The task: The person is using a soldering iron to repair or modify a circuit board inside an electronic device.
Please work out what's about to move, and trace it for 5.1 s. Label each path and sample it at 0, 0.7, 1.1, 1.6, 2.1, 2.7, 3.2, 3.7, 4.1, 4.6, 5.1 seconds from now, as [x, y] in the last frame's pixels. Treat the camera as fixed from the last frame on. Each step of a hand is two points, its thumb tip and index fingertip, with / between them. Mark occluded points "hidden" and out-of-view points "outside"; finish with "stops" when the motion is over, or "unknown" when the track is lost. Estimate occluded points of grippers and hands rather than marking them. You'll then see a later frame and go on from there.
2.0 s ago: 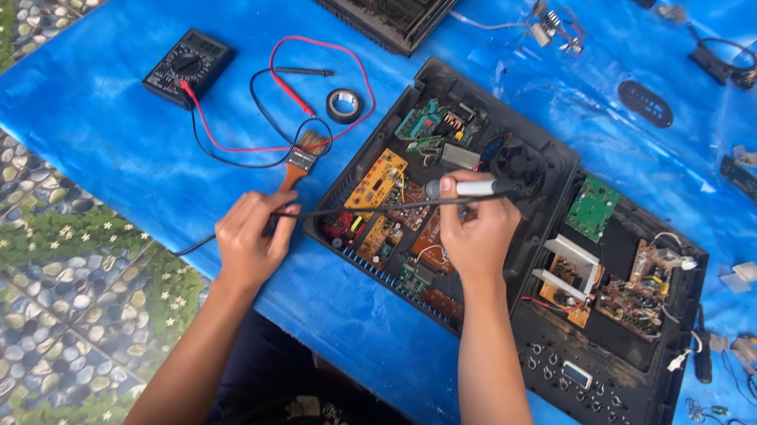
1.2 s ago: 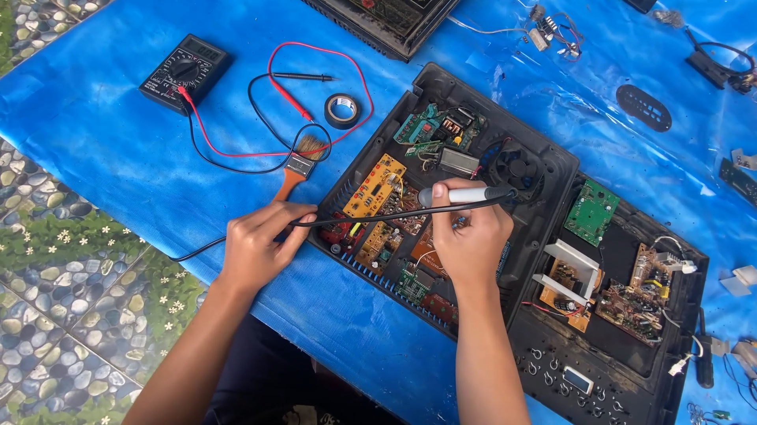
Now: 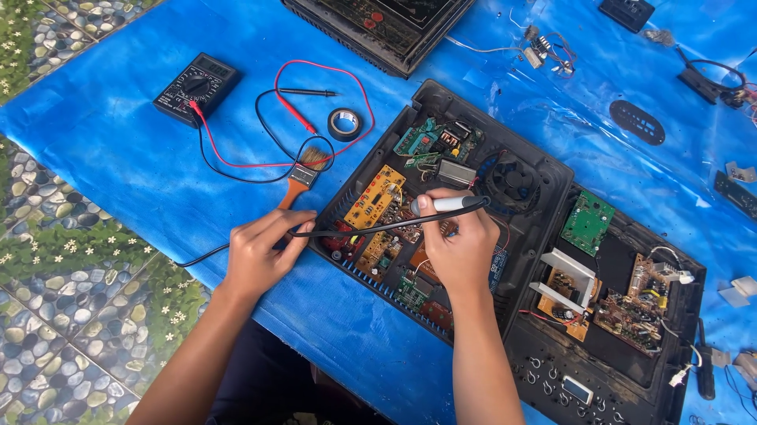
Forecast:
white and grey soldering iron with black cord: [448, 204] [480, 200] [479, 202] [478, 202] [478, 203] [478, 204] [478, 205] [478, 207] [475, 205] [474, 214] [463, 206]
right hand: [423, 197]/[428, 196] [460, 195]/[460, 194] [462, 203]/[462, 197] [462, 202]/[462, 196] [461, 203]/[462, 197] [460, 204]/[462, 197] [461, 202]/[463, 195] [459, 205]/[463, 196] [457, 206]/[462, 194] [454, 204]/[455, 202] [439, 200]/[438, 198]

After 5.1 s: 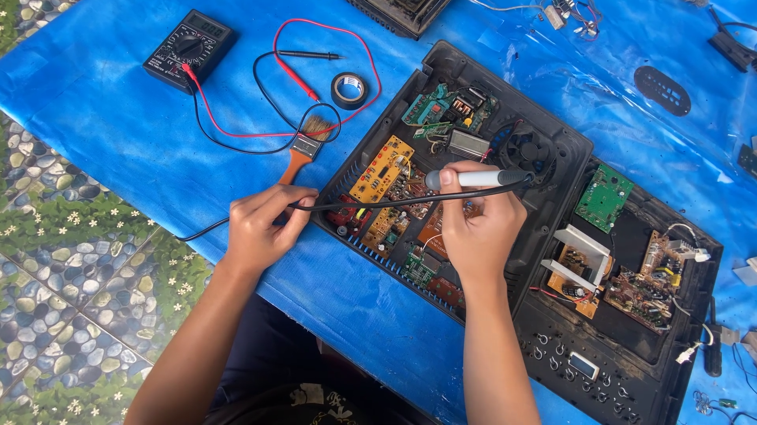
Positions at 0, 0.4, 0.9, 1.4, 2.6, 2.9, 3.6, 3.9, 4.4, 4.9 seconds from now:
white and grey soldering iron with black cord: [477, 178] [470, 179] [468, 177] [468, 176] [456, 173] [458, 173] [456, 174] [456, 174] [451, 178] [450, 177]
right hand: [450, 171]/[449, 169] [444, 173]/[445, 172] [442, 172]/[445, 168] [441, 171]/[443, 168] [430, 165]/[425, 157] [438, 166]/[430, 162] [434, 166]/[427, 165] [434, 165]/[428, 165] [429, 168]/[422, 169] [425, 167]/[418, 168]

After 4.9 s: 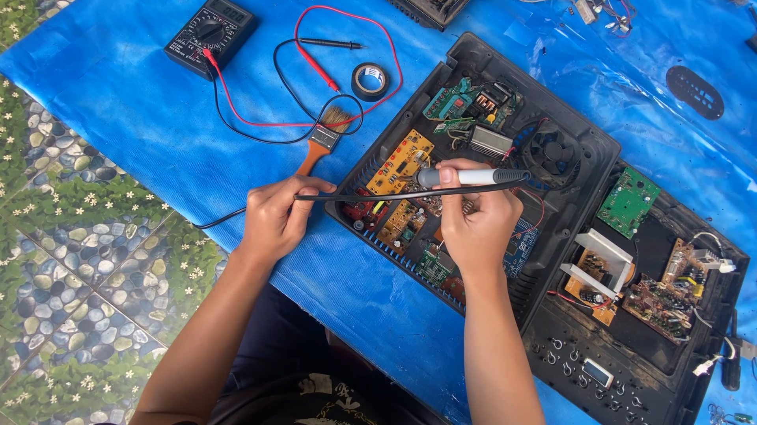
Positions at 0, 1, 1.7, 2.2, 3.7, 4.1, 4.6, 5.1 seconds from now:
white and grey soldering iron with black cord: [473, 177] [473, 179] [470, 179] [493, 189] [488, 171] [487, 171] [486, 171] [494, 170]
right hand: [448, 166]/[441, 166] [448, 169]/[442, 168] [444, 170]/[440, 171] [467, 170]/[466, 162] [467, 160]/[462, 152] [465, 162]/[460, 155] [466, 162]/[460, 155] [475, 160]/[470, 152]

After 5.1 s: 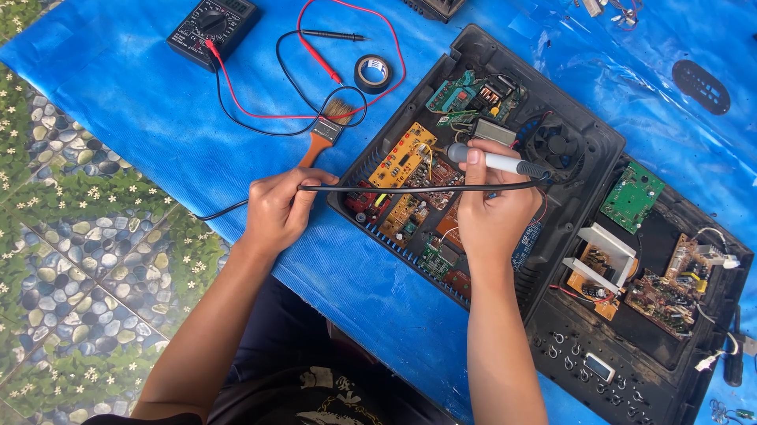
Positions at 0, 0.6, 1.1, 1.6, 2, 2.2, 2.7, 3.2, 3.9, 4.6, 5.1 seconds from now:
white and grey soldering iron with black cord: [498, 162] [496, 160] [498, 158] [489, 154] [500, 141] [510, 130] [512, 121] [488, 146] [452, 143] [457, 145] [458, 146]
left hand: [315, 174]/[332, 178] [315, 175]/[333, 177] [320, 170]/[337, 173] [308, 168]/[327, 172] [307, 168]/[328, 174] [316, 156]/[336, 166] [317, 157]/[336, 164] [316, 156]/[335, 159] [313, 154]/[334, 157] stops
right hand: [479, 151]/[473, 143] [475, 150]/[470, 144] [479, 146]/[471, 141] [474, 146]/[465, 137] [478, 136]/[474, 128] [485, 124]/[485, 118] [489, 116]/[486, 109] [454, 138]/[444, 128] [423, 141]/[419, 135] [428, 143]/[424, 133] [430, 143]/[425, 138]

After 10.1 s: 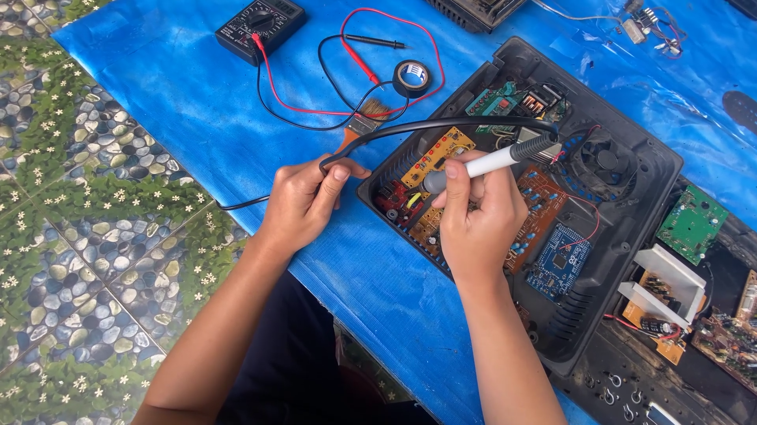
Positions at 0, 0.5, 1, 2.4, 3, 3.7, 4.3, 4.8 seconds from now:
white and grey soldering iron with black cord: [486, 163] [486, 163] [488, 162] [502, 172] [510, 166] stops
right hand: [455, 160]/[449, 158] [453, 160]/[450, 159] [456, 158]/[452, 159] [467, 161]/[466, 163] [476, 159]/[477, 162] [483, 160]/[482, 163] [475, 159]/[474, 159] [477, 159]/[477, 157]

